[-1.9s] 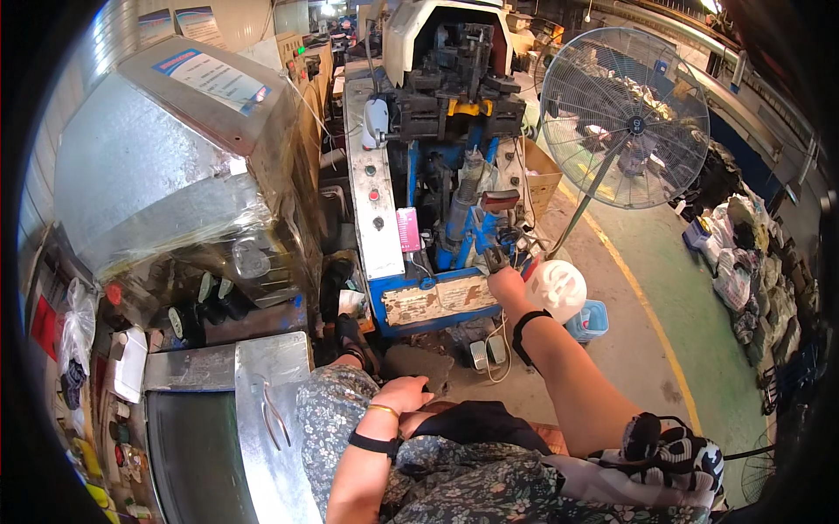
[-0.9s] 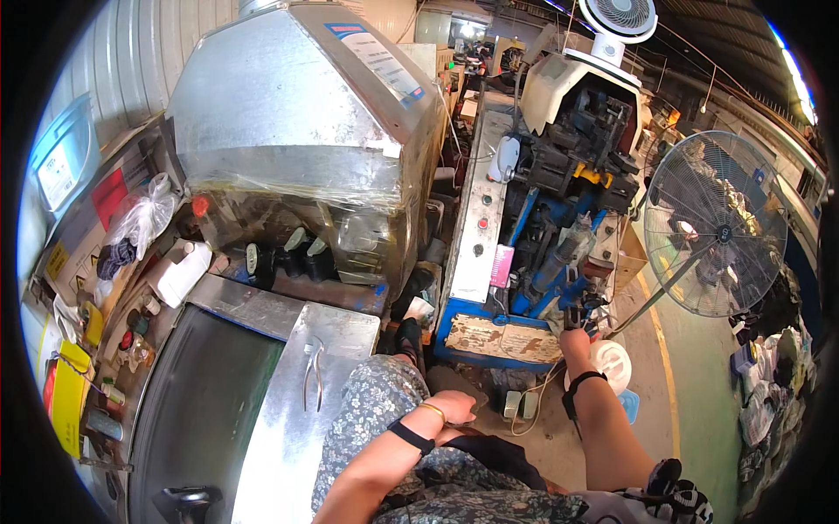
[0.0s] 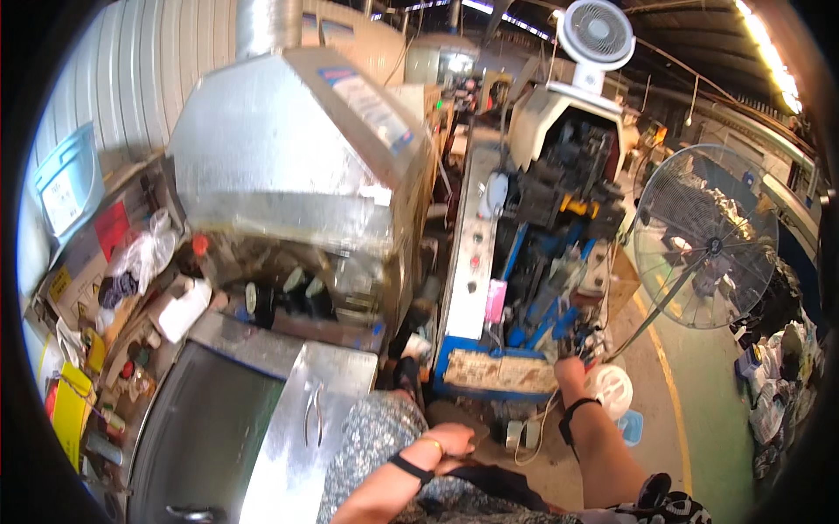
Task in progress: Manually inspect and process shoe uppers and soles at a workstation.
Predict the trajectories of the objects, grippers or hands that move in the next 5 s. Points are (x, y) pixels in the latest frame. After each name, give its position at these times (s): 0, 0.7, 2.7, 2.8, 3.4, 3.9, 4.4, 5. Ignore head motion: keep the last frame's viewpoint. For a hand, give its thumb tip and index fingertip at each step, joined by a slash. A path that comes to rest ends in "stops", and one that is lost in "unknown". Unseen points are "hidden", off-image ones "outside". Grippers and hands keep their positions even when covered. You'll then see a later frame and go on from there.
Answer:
left hand: (472, 450)/(472, 438) (464, 448)/(460, 436) (463, 465)/(463, 451) (464, 467)/(467, 451) (515, 481)/(516, 476) (510, 480)/(513, 476) (511, 477)/(519, 472) (505, 464)/(500, 457)
right hand: (562, 360)/(567, 365) (554, 360)/(559, 363) (549, 370)/(552, 373) (535, 362)/(537, 364) (534, 365)/(539, 364) (542, 365)/(541, 367) (532, 361)/(537, 361) (555, 371)/(553, 377)

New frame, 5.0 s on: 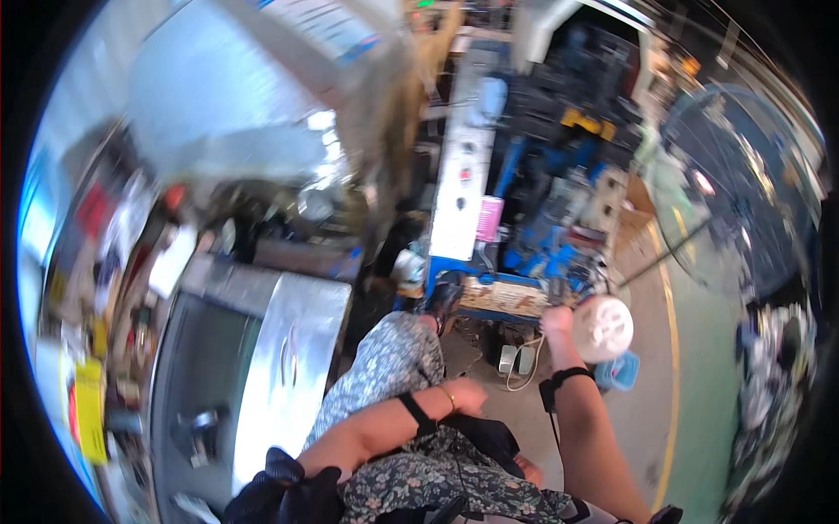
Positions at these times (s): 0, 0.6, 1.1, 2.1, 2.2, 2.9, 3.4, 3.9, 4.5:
left hand: (477, 414)/(474, 403) (460, 406)/(458, 395) (461, 411)/(459, 398) (453, 396)/(454, 381) (453, 396)/(454, 381) (452, 399)/(453, 382) (451, 399)/(451, 386) stops
right hand: (544, 308)/(542, 314) (546, 298)/(547, 305) (543, 290)/(543, 304) (548, 292)/(548, 304) (548, 292)/(548, 304) (547, 293)/(550, 303) (548, 295)/(552, 302) (547, 295)/(550, 304) (539, 289)/(542, 297)

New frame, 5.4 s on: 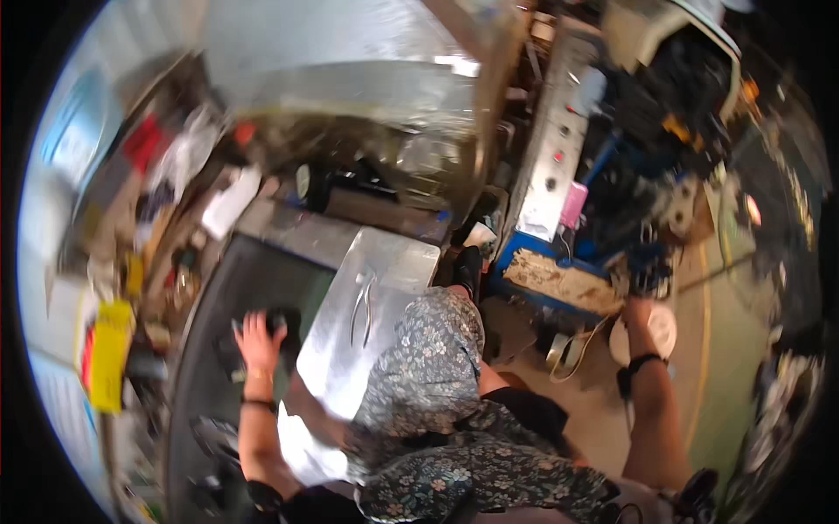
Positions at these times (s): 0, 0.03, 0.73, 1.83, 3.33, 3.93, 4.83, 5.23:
black ankle boot on a last with white insole: (262, 334) (262, 339) (260, 355) (562, 437) (527, 413) (478, 431) (445, 433) (441, 438)
left hand: (285, 328)/(264, 314) (291, 337)/(268, 318) (263, 332)/(257, 333) (444, 432)/(408, 367) (442, 353)/(436, 321) (383, 368)/(370, 358) (409, 400)/(405, 385) (397, 338)/(428, 325)
right hand: (629, 297)/(631, 291) (633, 297)/(636, 295) (625, 300)/(625, 304) (433, 433)/(433, 389) (449, 374)/(466, 344) (419, 404)/(443, 358) (451, 392)/(474, 348) (452, 423)/(473, 370)

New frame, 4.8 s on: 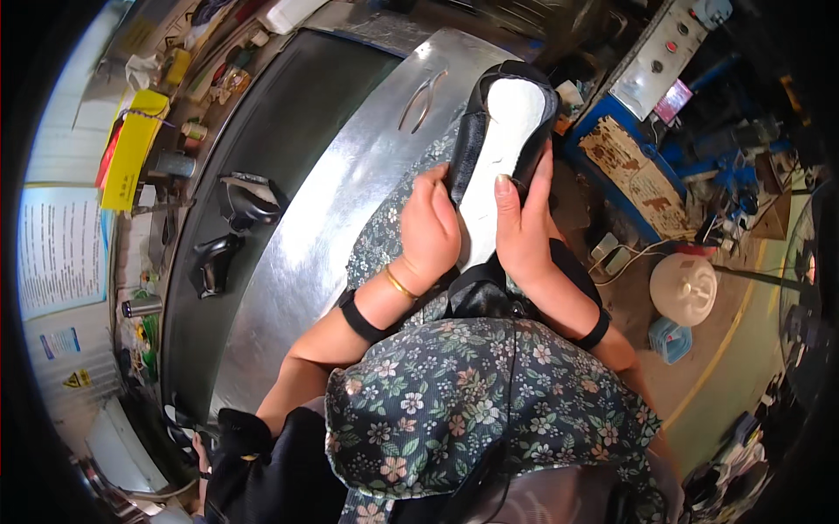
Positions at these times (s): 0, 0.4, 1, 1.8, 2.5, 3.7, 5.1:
black ankle boot on a last with white insole: (498, 170) (487, 189) (515, 174) (497, 178) (322, 125) hidden hidden
black ankle boot on a last with white insole: (250, 202) (250, 202) (250, 202) (250, 202) hidden (252, 199) (472, 207)
left hand: (446, 183)/(445, 165) (453, 86)/(494, 93) (514, 140)/(518, 107) (503, 136)/(497, 89) (280, 80)/(293, 50) (238, 180)/(222, 201) (458, 113)/(469, 108)
right hand: (502, 181)/(542, 142) (492, 224)/(535, 167) (524, 123)/(507, 109) (511, 149)/(515, 96) (491, 148)/(484, 141) (488, 146)/(482, 140) (496, 188)/(516, 139)

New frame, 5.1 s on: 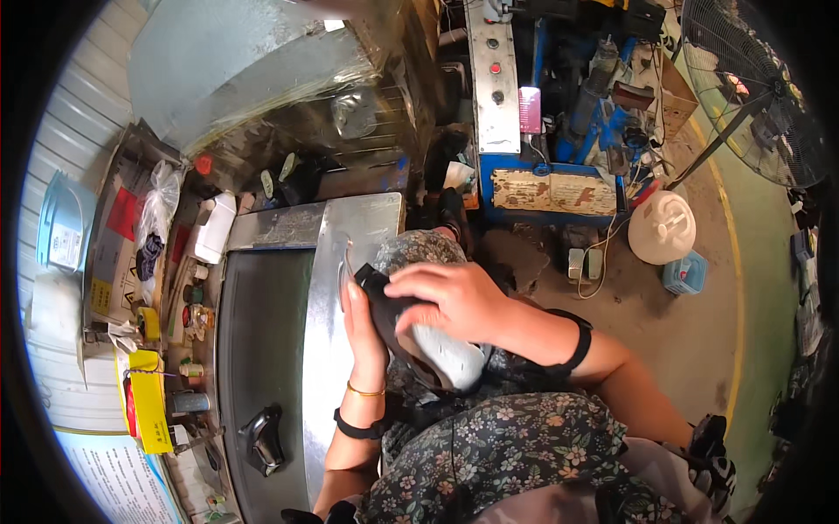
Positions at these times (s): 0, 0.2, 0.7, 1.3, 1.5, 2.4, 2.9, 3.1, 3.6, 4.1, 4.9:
black ankle boot on a last with white insole: (422, 334) (422, 332) (423, 330) (421, 323) (416, 327) (403, 340) (416, 349) (409, 342) (418, 347) (457, 313) (394, 214)
left hand: (357, 290)/(366, 276) (404, 313)/(373, 272) (398, 297)/(382, 264) (400, 282)/(381, 252) (400, 283)/(382, 249) (359, 329)/(373, 304) (415, 293)/(407, 265) (415, 299)/(400, 265) (438, 324)/(405, 264) (496, 360)/(444, 278) (410, 312)/(390, 294)
right hand: (405, 329)/(397, 289) (430, 323)/(423, 286) (460, 307)/(450, 294) (447, 291)/(445, 283) (455, 328)/(452, 295) (431, 352)/(431, 294) (419, 284)/(402, 274) (418, 281)/(401, 269) (435, 309)/(408, 266) (482, 284)/(446, 240) (449, 172)/(431, 175)

